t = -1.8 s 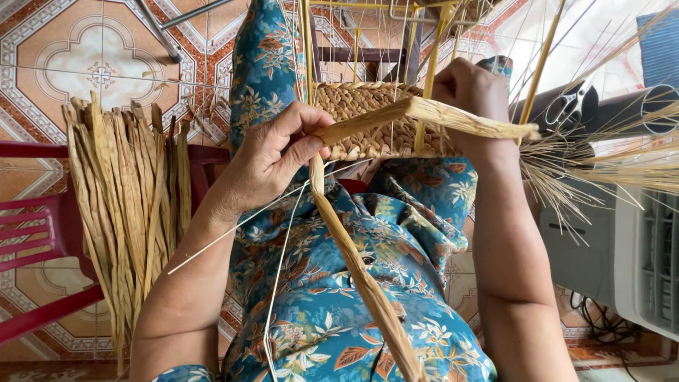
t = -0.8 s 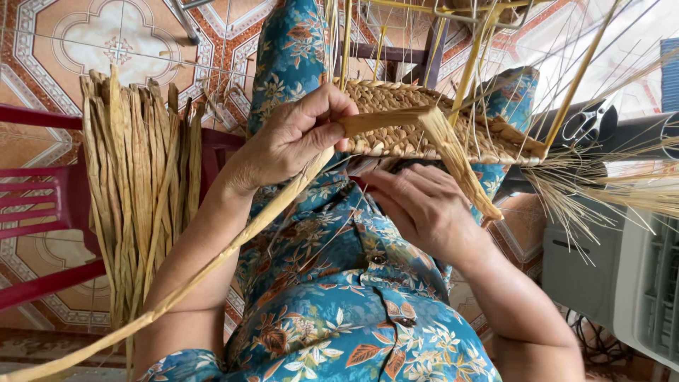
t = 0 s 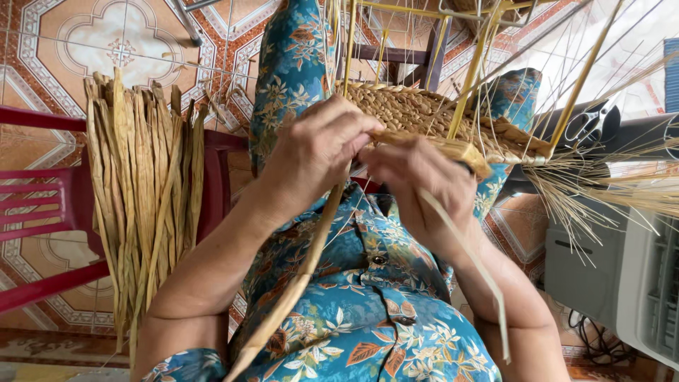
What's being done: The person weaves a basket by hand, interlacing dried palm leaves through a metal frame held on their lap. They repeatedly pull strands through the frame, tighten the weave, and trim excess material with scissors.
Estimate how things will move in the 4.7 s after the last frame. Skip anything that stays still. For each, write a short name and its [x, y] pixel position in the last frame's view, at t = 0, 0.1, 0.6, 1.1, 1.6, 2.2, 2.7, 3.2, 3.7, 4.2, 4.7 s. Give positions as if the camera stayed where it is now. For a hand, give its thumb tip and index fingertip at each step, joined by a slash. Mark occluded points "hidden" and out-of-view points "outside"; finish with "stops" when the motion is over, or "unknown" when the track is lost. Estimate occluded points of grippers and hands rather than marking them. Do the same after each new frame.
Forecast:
yellow metal basket frame with woven base and strings: [430, 115] [431, 108] [432, 120] [427, 117] [427, 113] [420, 116] stops
dried palm leaf strand: [446, 149] [487, 168] [395, 158] [449, 161] [403, 165] [409, 182] [400, 179] [406, 181] [500, 125] [483, 161] [477, 148]
dried palm leaf strand: [300, 278] [302, 276] [305, 279] [407, 218] [511, 121] [533, 170] [551, 217] [491, 163] [468, 167] [398, 226] [415, 252]
left hand: [373, 133]/[378, 125] [373, 138]/[373, 138] [368, 136]/[381, 131] [369, 132]/[372, 126] [373, 146]/[366, 140] [386, 148]/[378, 152] [390, 152]/[389, 147] [380, 171]/[376, 154] [397, 151]/[387, 140] [391, 157]/[388, 143] [398, 151]/[396, 141]
right hand: [391, 160]/[378, 158] [391, 125]/[377, 125] [413, 169]/[410, 160] [401, 198]/[401, 182] [428, 161]/[420, 163] [427, 162]/[425, 158] [424, 181]/[443, 171] [421, 200]/[440, 182] [465, 182]/[475, 174] [377, 185]/[365, 177] [463, 197]/[446, 201]

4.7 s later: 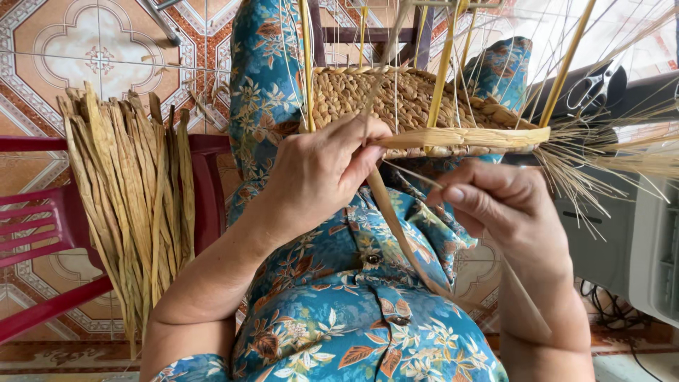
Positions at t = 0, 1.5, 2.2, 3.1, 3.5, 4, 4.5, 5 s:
dried palm leaf strand: [467, 138] [422, 164] [420, 174] [429, 192] [418, 183] [494, 82] [530, 118] [405, 70]
dried palm leaf strand: [408, 249] hidden [417, 67] [462, 167] [488, 163] [437, 203] [419, 171] [446, 174]
left hand: [386, 146]/[382, 136] [394, 151]/[400, 131] [372, 127]/[368, 123] [365, 136]/[351, 123] [398, 124]/[390, 113] [414, 158]/[403, 156] [401, 130]/[392, 135] [401, 119]/[405, 102]
right hand: [456, 188]/[439, 193] [439, 174]/[443, 164] [442, 123]/[433, 125] [480, 172]/[486, 172] [442, 208]/[443, 190] [431, 148]/[466, 126] [433, 120]/[434, 93] [437, 114]/[438, 108]

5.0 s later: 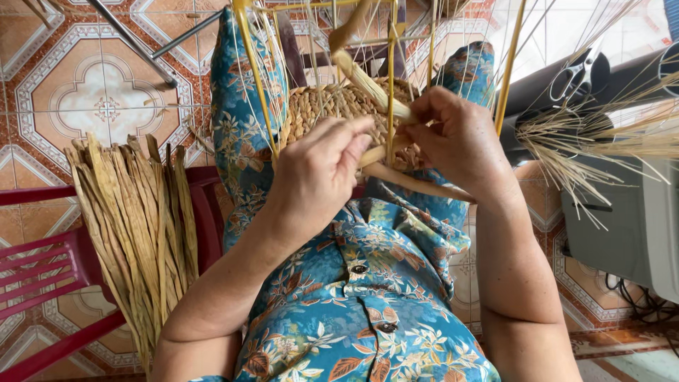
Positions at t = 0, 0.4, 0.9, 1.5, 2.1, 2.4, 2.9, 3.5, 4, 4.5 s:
dried palm leaf strand: [373, 90] [381, 88] [400, 125] [510, 182] [501, 183] [483, 187] [443, 182] [409, 183] [431, 212] [414, 198]
dried palm leaf strand: [419, 186] [406, 182] [397, 196] [410, 204] [410, 204] [409, 207] [492, 102] [485, 96] [440, 165] [463, 165]
left hand: [367, 138]/[369, 122] [369, 170]/[380, 137] [368, 156]/[354, 132] [372, 97]/[368, 74] [355, 30]/outside [361, 162]/[366, 135] [393, 155]/[386, 148] [394, 157]/[389, 153] [398, 171]/[412, 154] [398, 162]/[401, 156]
right hand: [411, 126]/[412, 121] [432, 180]/[431, 138] [439, 187]/[422, 166] [512, 185]/[515, 183] [515, 182]/[514, 177] [455, 241]/[437, 222] [423, 210]/[419, 198] [436, 173]/[435, 173] [443, 176]/[465, 161] [426, 215]/[430, 200]

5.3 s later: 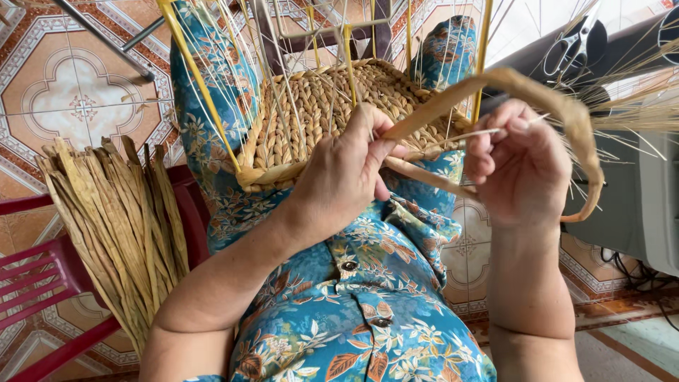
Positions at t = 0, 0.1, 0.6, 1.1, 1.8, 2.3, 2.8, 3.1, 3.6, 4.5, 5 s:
yellow metal basket frame with woven base and strings: [345, 106] [343, 108] [342, 108] [339, 108] [339, 111] [339, 112] [334, 113] [331, 112] stops
dried palm leaf strand: [509, 83] [523, 102] [444, 154] [445, 153] [458, 173] [467, 187] [423, 174] [450, 192] [422, 173] [519, 191] [480, 185]
dried palm leaf strand: [433, 178] [432, 172] [438, 178] [435, 178] [505, 142] [513, 151] [517, 118] [438, 144] [479, 137] [463, 175] [431, 169]
left hand: [389, 141]/[384, 138] [400, 139]/[398, 138] [409, 153]/[417, 139] [410, 158]/[400, 144] [403, 161]/[406, 148] [408, 164]/[409, 152] [419, 138]/[412, 139] [396, 156]/[410, 126] [414, 146]/[421, 130] [420, 143]/[418, 139] [416, 137]/[411, 132]
right hand: [529, 119]/[500, 131] [529, 139]/[495, 144] [464, 159]/[475, 150] [457, 188]/[469, 170] [437, 149]/[429, 123] [503, 124]/[500, 103] [432, 161]/[433, 146] [455, 141]/[476, 137] [434, 191]/[446, 173] [584, 137]/[536, 143] [470, 150]/[456, 155]

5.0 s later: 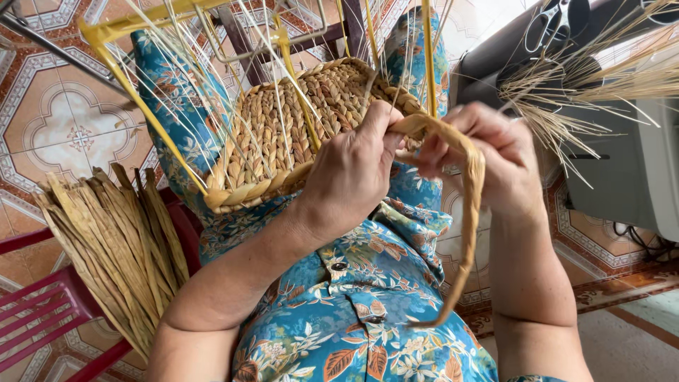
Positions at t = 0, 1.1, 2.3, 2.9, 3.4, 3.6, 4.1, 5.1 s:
yellow metal basket frame with woven base and strings: [310, 115] [310, 116] [303, 117] [306, 118] [306, 118] [303, 119] [301, 120] [285, 117]
dried palm leaf strand: [472, 170] [437, 140] [446, 162] [463, 184] [451, 131] [564, 100] [437, 105] [450, 98]
dried palm leaf strand: [414, 159] [441, 178] [441, 60] [490, 161] [418, 118] [419, 122] [428, 140] [394, 142]
left hand: [400, 129]/[394, 124] [416, 142]/[415, 121] [419, 118]/[413, 102] [434, 140]/[455, 105] [424, 130]/[424, 123] [424, 132]/[423, 125] [399, 136]/[411, 109] [382, 197]/[393, 170]
right hand: [453, 136]/[440, 142] [449, 136]/[456, 127] [440, 90]/[436, 56] [453, 149]/[468, 146] [456, 133]/[454, 126] [429, 111]/[434, 99] [435, 111]/[441, 99] [509, 87]/[495, 88]

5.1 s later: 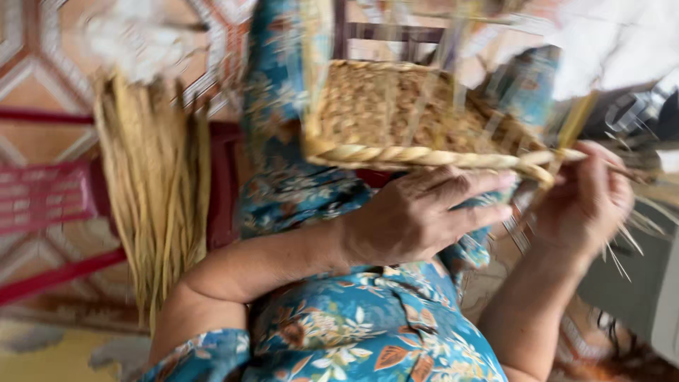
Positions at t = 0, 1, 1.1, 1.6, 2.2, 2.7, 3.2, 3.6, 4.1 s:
yellow metal basket frame with woven base and strings: [414, 111] [398, 110] [398, 110] [398, 110] [376, 119] [370, 117] [381, 114] [385, 117] [394, 117]
dried palm leaf strand: [578, 156] [566, 152] [566, 152] [566, 152] [498, 159] [475, 157] [497, 162] hidden hidden
dried palm leaf strand: [536, 175] [536, 175] [536, 175] [536, 175] [498, 191] [495, 192] [498, 192] [479, 218] [482, 208]
long dried palm leaf strand: hidden [167, 99] [260, 144] [618, 267] [520, 230] [518, 209] [631, 127] [518, 182] [567, 198]
left hand: [464, 220]/[490, 201] [169, 128]/[169, 121] [233, 168]/[236, 155] [448, 216]/[459, 203] [466, 155]/[466, 144] [461, 148]/[468, 139] [480, 160]/[485, 145] [483, 198]/[503, 170] [483, 187]/[485, 172]

